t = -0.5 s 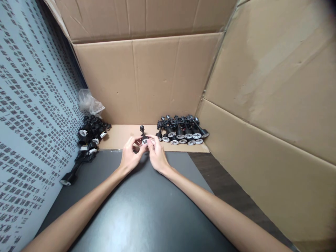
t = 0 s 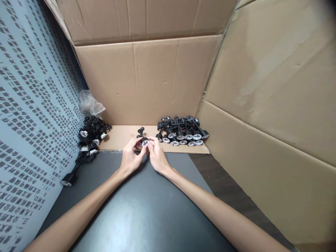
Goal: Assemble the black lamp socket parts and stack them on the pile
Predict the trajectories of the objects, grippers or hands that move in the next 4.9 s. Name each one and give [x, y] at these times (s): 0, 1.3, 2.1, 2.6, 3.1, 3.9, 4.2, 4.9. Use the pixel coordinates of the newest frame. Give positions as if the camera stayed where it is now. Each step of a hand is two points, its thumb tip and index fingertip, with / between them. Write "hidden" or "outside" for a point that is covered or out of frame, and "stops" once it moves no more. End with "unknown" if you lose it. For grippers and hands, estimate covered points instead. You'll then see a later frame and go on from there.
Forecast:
black three-headed miniature lamp post: [143, 139] [146, 140] [173, 112] [196, 115] [192, 107] [145, 143] stops
left hand: [146, 146]/[145, 139] [144, 144]/[146, 138] [139, 141]/[140, 135] [142, 142]/[142, 136] [145, 145]/[146, 140] [149, 146]/[149, 150] stops
right hand: [148, 141]/[146, 140] [145, 142]/[144, 139] [173, 119]/[175, 113] [196, 124]/[200, 119] [192, 120]/[198, 113] [197, 147]/[198, 150] [205, 152]/[203, 141] [206, 152]/[204, 138]

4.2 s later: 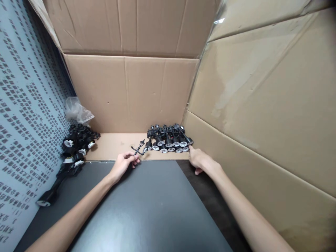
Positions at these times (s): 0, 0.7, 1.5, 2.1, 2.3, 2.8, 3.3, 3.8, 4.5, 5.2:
left hand: [139, 156]/[139, 159] [139, 156]/[138, 160] [139, 156]/[139, 160] [139, 156]/[138, 160] [140, 156]/[138, 160] [140, 156]/[138, 160] [140, 156]/[139, 160] [140, 155]/[139, 153] [137, 153]/[136, 147] [136, 152]/[136, 147]
right hand: [191, 159]/[188, 148] [192, 159]/[190, 146] [193, 157]/[192, 153] [179, 133]/[178, 129] [181, 133]/[178, 129] [184, 132]/[184, 129] [167, 130]/[165, 128] [144, 132]/[145, 133] [142, 140]/[142, 140] [142, 142]/[141, 141]

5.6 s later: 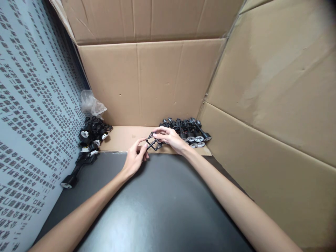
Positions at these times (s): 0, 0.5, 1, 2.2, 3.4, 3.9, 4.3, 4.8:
black three-headed miniature lamp post: [149, 146] [147, 147] [148, 151] [148, 152] [150, 130] [189, 124] [195, 124] [195, 129]
left hand: [148, 144]/[148, 139] [147, 144]/[148, 141] [148, 146]/[149, 148] [146, 148]/[146, 151] [134, 131]/[137, 135] [136, 137]/[137, 142] stops
right hand: [153, 136]/[152, 133] [152, 140]/[149, 135] [151, 142]/[149, 139] [148, 145]/[148, 144] [151, 134]/[152, 131] [188, 126]/[191, 127] [193, 123]/[196, 126] [194, 126]/[196, 126]

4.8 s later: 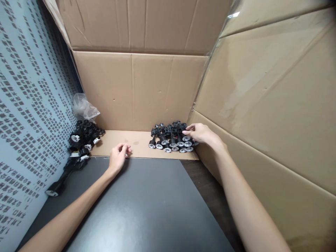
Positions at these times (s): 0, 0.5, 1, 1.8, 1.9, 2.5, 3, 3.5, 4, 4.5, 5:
black three-headed miniature lamp post: [78, 134] [78, 134] [78, 134] [88, 123] [95, 120] [133, 143] [134, 144] stops
left hand: [128, 145]/[130, 149] [119, 138]/[121, 139] [81, 139]/[79, 132] [90, 123]/[86, 123] [99, 124]/[93, 123] [133, 143]/[131, 141] [134, 143]/[133, 140] [141, 151]/[137, 139] [137, 149]/[136, 140] [137, 148]/[135, 139] [137, 150]/[138, 141]
right hand: [183, 132]/[185, 132] [142, 143]/[149, 144] [128, 165]/[140, 164] [128, 164]/[141, 163] [128, 162]/[141, 163] [134, 157]/[139, 149] [136, 151]/[141, 149] [141, 147]/[144, 148] [139, 148]/[142, 150] stops

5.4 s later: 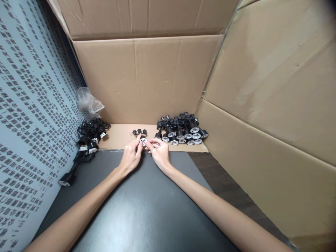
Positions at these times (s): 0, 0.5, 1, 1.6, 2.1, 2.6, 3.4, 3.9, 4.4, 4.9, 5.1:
left hand: [142, 142]/[144, 134] [142, 142]/[143, 133] [142, 142]/[143, 133] [142, 143]/[144, 135] [140, 141]/[143, 136] [141, 142]/[141, 137] [140, 144]/[140, 139] [141, 145]/[142, 139] [143, 146]/[144, 139] [143, 145]/[145, 138] [142, 143]/[144, 136]
right hand: [144, 141]/[148, 143] [144, 141]/[147, 143] [144, 141]/[147, 143] [144, 141]/[147, 143] [144, 141]/[145, 142] [143, 142]/[145, 142] [143, 142]/[145, 139] [142, 141]/[139, 136] stops

